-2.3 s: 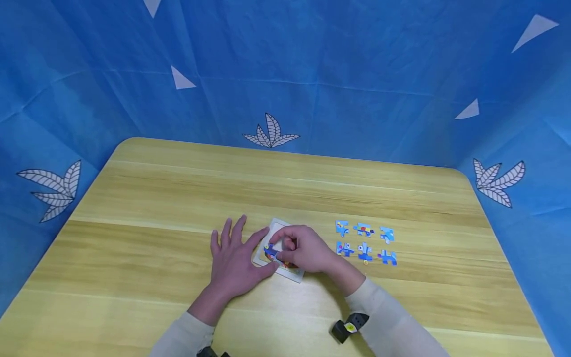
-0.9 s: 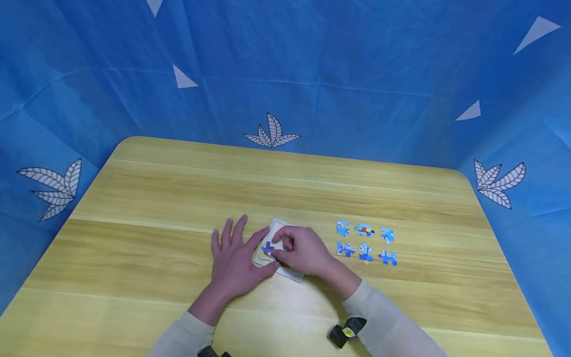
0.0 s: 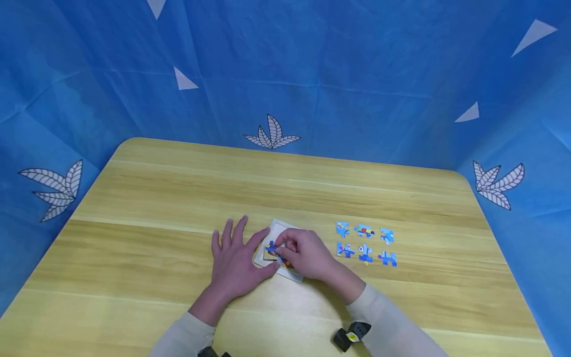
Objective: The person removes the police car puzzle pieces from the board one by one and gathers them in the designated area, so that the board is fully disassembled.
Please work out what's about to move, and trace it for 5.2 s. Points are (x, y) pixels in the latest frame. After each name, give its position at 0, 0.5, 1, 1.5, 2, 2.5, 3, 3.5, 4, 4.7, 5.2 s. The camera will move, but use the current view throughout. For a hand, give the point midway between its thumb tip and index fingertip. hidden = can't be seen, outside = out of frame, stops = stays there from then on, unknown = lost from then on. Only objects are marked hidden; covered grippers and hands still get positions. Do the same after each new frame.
blue and tan corner puzzle piece: (271, 251) (287, 254) (315, 270) (337, 280) (343, 278) (342, 277) hidden hidden hidden hidden hidden
right hand: (277, 248) (294, 252) (322, 268) (343, 279) (348, 277) (346, 275) (317, 263) (301, 253) (295, 255) (295, 252) (294, 257)

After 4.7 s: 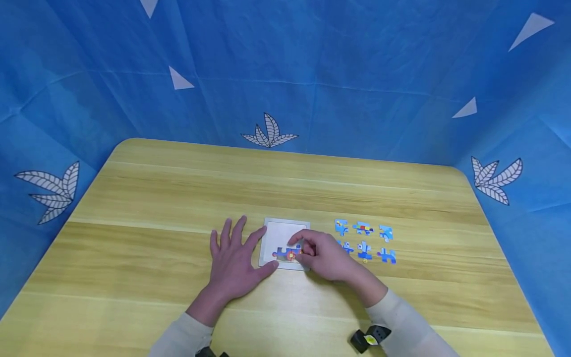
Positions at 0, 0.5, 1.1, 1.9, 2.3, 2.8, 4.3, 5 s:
blue edge puzzle piece with orange spot: (284, 254) (284, 255) (285, 255) (285, 256) (284, 255) (283, 254) (295, 254) (334, 262)
right hand: (294, 250) (293, 256) (296, 255) (296, 254) (295, 255) (294, 253) (307, 255) (346, 265)

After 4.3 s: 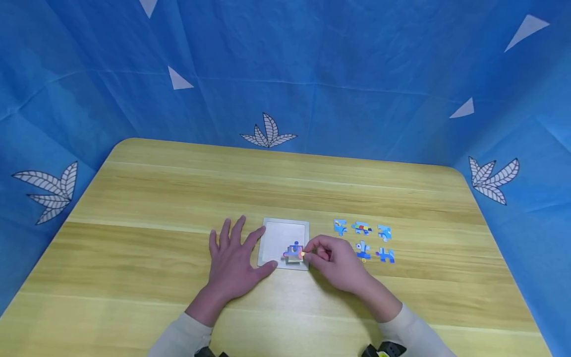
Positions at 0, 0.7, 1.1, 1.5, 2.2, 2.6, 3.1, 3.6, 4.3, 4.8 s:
blue edge puzzle piece with orange spot: (294, 254) (334, 262) (356, 269) (365, 276) stops
right hand: (306, 254) (345, 264) (366, 271) (374, 277) (375, 281) (376, 281) (363, 271) (332, 260) (304, 251) (302, 253)

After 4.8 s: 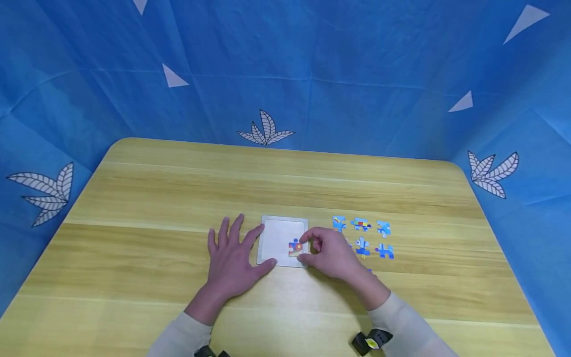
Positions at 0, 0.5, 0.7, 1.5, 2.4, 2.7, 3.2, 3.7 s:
blue and tan corner puzzle piece with orange spot: (295, 248) (294, 249) (294, 248) (294, 247) (326, 252) (350, 254) (378, 268) (389, 276)
right hand: (301, 251) (300, 250) (299, 250) (300, 249) (332, 256) (355, 258) (383, 270) (393, 277)

